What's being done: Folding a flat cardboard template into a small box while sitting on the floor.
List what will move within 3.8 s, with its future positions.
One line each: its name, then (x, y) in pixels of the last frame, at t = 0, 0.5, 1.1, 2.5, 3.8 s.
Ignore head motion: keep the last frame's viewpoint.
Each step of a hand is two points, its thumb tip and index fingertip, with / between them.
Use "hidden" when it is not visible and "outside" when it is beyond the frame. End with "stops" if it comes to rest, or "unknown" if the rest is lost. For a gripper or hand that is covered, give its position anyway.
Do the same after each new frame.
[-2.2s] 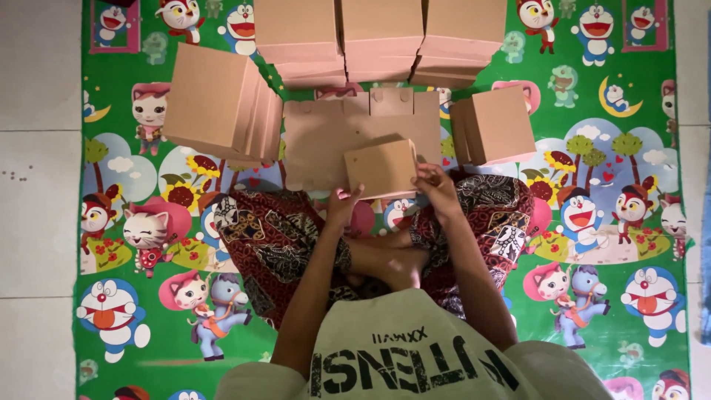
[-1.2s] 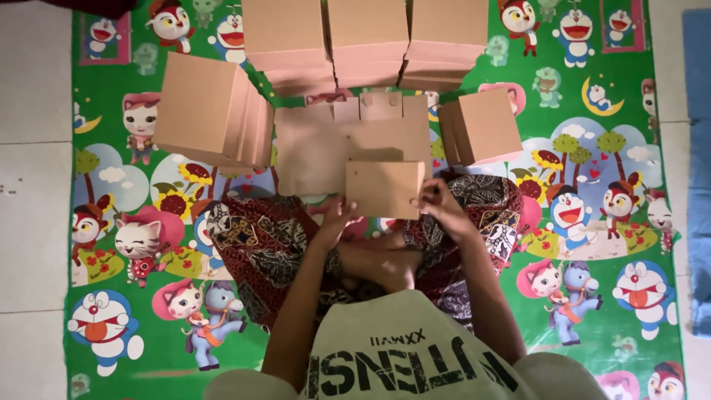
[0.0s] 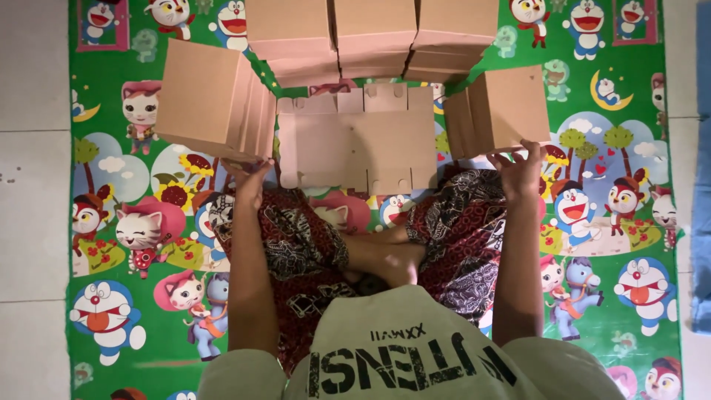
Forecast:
small folded cardboard box: (510, 110) (507, 107) (509, 106) (513, 91) (513, 91)
tall stack of cardboard boxes: (213, 102) (217, 91) stops
short stack of cardboard boxes: (460, 127) (460, 127) (458, 126) (462, 111) (462, 111)
left hand: (270, 158)/(220, 159) (278, 156)/(231, 153) (277, 156)/(232, 151) (307, 173)/(285, 159) (306, 173)/(291, 150)
right hand: (525, 135)/(538, 137) (522, 132)/(535, 134) (527, 158)/(493, 163) (428, 170)/(442, 174) (407, 181)/(418, 151)

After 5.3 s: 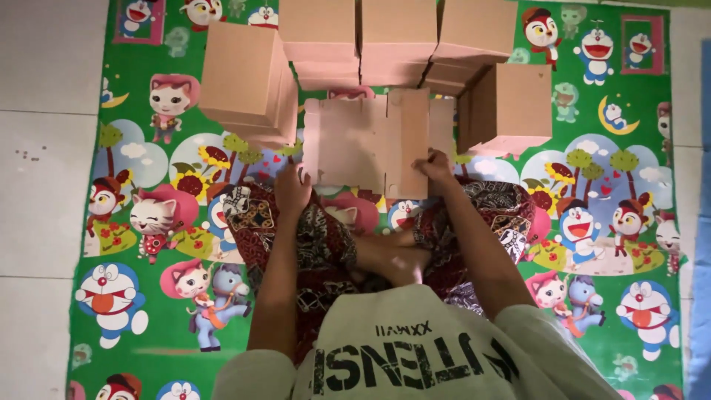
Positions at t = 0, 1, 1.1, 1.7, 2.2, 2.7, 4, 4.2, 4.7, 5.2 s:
flat cardboard box template: (369, 144) (357, 144) (358, 143) (354, 141) (353, 139) (349, 136) (351, 145) (357, 148) (377, 148) (373, 152)
left hand: (308, 174)/(302, 164) (363, 182)/(343, 171) (364, 187)/(350, 175) (365, 182)/(348, 165) (358, 177)/(348, 157) (350, 174)/(349, 150) (334, 177)/(316, 158) (341, 187)/(328, 167) (349, 198)/(349, 168) (349, 182)/(329, 156)
right hand: (415, 164)/(424, 159) (359, 224)/(359, 183) (370, 223)/(368, 189) (374, 196)/(371, 171) (375, 194)/(370, 166) (369, 176)/(361, 155) (344, 156)/(354, 129) (357, 159)/(362, 138) (414, 176)/(420, 151) (408, 181)/(415, 167)

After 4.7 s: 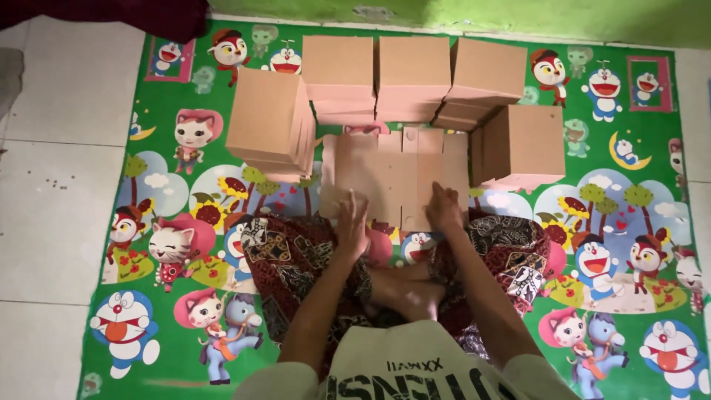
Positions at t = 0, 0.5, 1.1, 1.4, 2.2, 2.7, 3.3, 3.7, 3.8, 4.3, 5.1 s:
flat cardboard box template: (389, 178) (384, 181) (381, 186) (382, 188) (386, 188) (390, 187) (386, 183) (391, 183) (400, 183) (399, 171) (407, 182)
left hand: (362, 226)/(362, 197) (362, 210)/(342, 185) (349, 196)/(341, 159) (350, 197)/(340, 176) (337, 184)/(332, 184) (355, 187)/(351, 182) (336, 207)/(331, 203) (367, 204)/(364, 174) (392, 203)/(388, 176) (413, 208)/(400, 175) (409, 199)/(403, 156)
right hand: (425, 205)/(431, 181) (418, 209)/(424, 195) (416, 219)/(421, 194) (414, 212)/(424, 180) (422, 215)/(427, 191) (419, 216)/(431, 187) (418, 213)/(430, 184) (416, 214)/(429, 182) (415, 212)/(430, 180) (418, 198)/(425, 174) (419, 200)/(426, 176)

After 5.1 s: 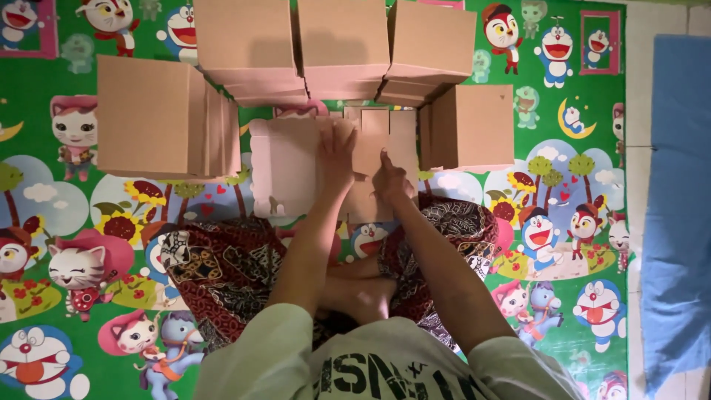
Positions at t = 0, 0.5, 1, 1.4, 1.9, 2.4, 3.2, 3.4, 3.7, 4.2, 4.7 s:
flat cardboard box template: (362, 162) (354, 168) (357, 160) (359, 171) (335, 175) (330, 172) (326, 169) (327, 162) stops
left hand: (366, 181)/(356, 133) (367, 231)/(358, 200) (357, 228)/(339, 205) (342, 212)/(326, 186) (354, 224)/(314, 189) (312, 206)/(302, 196) (316, 206)/(325, 206) (318, 192)/(322, 188) (337, 191)/(327, 183) (355, 213)/(341, 184) (336, 232)/(337, 197)
right hand: (376, 184)/(383, 154) (388, 188)/(387, 159) (384, 212)/(408, 183) (393, 208)/(389, 198) (364, 232)/(377, 197) (377, 213)/(377, 212) (402, 201)/(399, 194) (391, 207)/(390, 203) (391, 202)/(404, 194) (361, 215)/(364, 190) (364, 220)/(357, 198)

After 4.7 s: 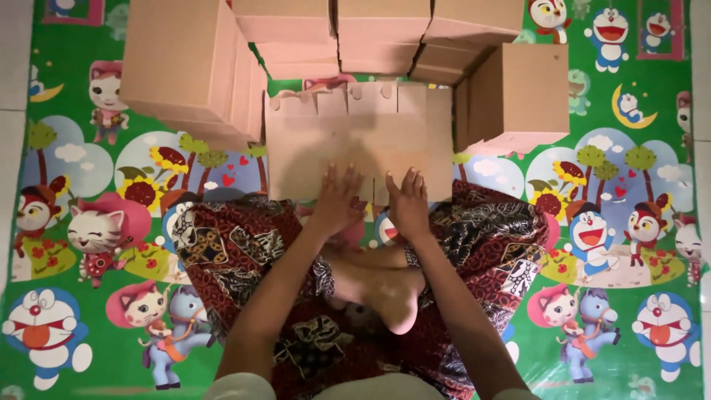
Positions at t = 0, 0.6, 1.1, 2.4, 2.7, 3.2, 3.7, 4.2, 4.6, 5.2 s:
flat cardboard box template: (360, 140) (359, 147) (358, 151) (365, 161) (370, 159) (371, 153) (369, 154) (364, 146) (374, 149) (369, 156)
left hand: (360, 217)/(363, 178) (347, 216)/(353, 179) (349, 228)/(349, 183) (308, 202)/(308, 180) (311, 206)/(304, 196) (296, 175)/(300, 181) (304, 189)/(295, 170) (315, 190)/(291, 163) (363, 141)/(360, 116) (408, 147)/(412, 109)
right hand: (392, 202)/(386, 178) (387, 210)/(391, 177) (377, 216)/(373, 182) (343, 227)/(342, 218) (342, 210)/(340, 202) (333, 199)/(329, 187) (335, 239)/(329, 194) (325, 230)/(316, 192) (425, 142)/(423, 107) (428, 125)/(430, 95)

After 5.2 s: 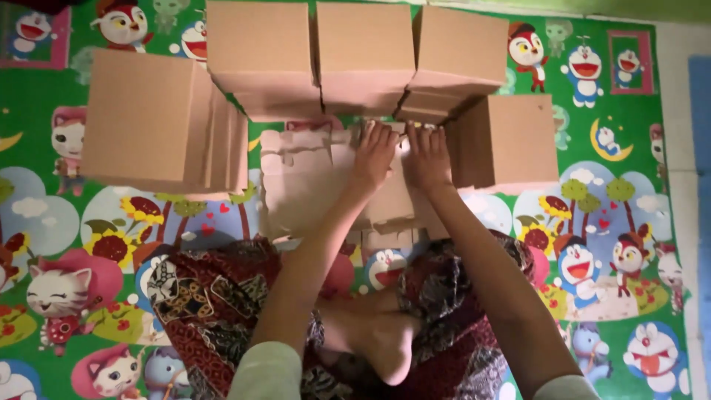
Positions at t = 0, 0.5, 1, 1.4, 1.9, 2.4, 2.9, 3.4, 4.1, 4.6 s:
flat cardboard box template: (350, 189) (351, 185) (356, 184) (353, 193) (359, 195) (363, 197) (364, 201) (365, 197) (363, 195) (357, 197)
left hand: (390, 177)/(393, 140) (386, 201)/(382, 177) (388, 204)/(383, 179) (384, 211)/(379, 188) (384, 212)/(378, 189) (356, 175)/(338, 139) (365, 217)/(367, 189) (319, 178)/(323, 155) (302, 202)/(305, 178) (314, 224)/(309, 196)
right hand: (410, 153)/(411, 124) (412, 187)/(408, 160) (413, 183)/(415, 155) (413, 188)/(411, 162) (397, 194)/(391, 165) (391, 203)/(377, 172) (376, 190)/(369, 169) (374, 200)/(353, 178) (370, 195)/(345, 171) (363, 198)/(347, 172)

